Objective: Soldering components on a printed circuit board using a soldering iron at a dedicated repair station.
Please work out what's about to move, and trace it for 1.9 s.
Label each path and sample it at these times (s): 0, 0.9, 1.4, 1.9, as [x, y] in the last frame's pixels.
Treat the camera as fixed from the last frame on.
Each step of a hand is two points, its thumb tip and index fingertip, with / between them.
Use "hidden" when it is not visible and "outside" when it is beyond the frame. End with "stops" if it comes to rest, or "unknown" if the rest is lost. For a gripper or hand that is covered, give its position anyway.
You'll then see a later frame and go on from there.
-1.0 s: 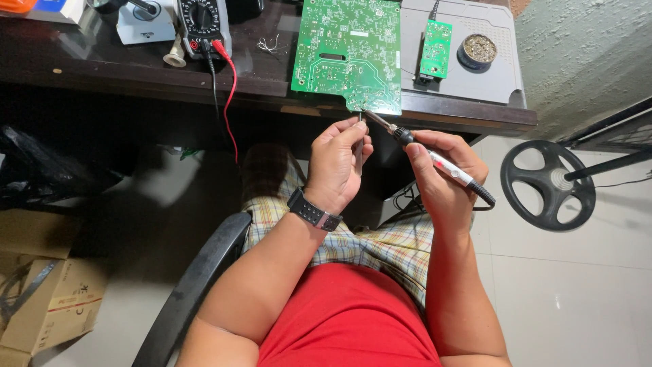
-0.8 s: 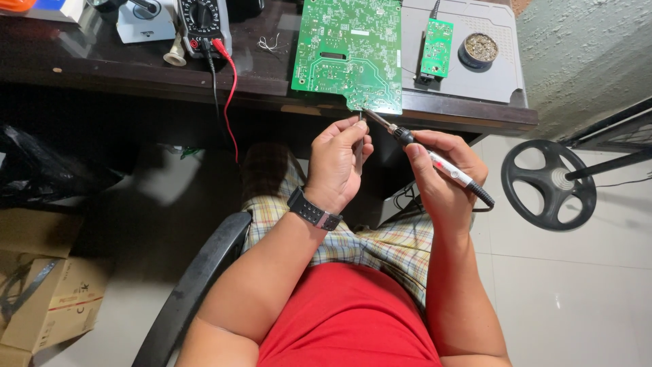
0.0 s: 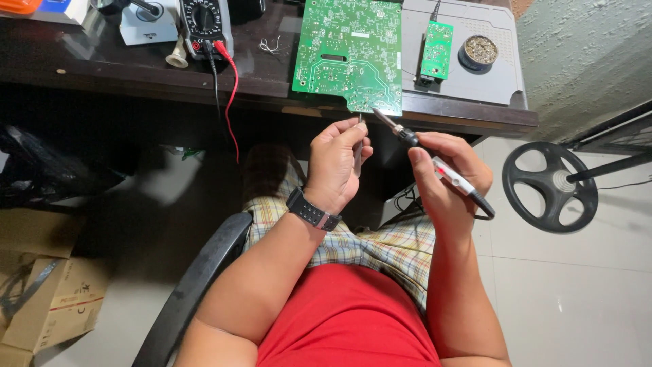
soldering iron with white and black handle: [433, 161] [534, 81] [526, 76] [463, 143]
right hand: [413, 147]/[422, 140] [518, 61]/[525, 58] [509, 61]/[512, 60] [443, 136]/[456, 124]

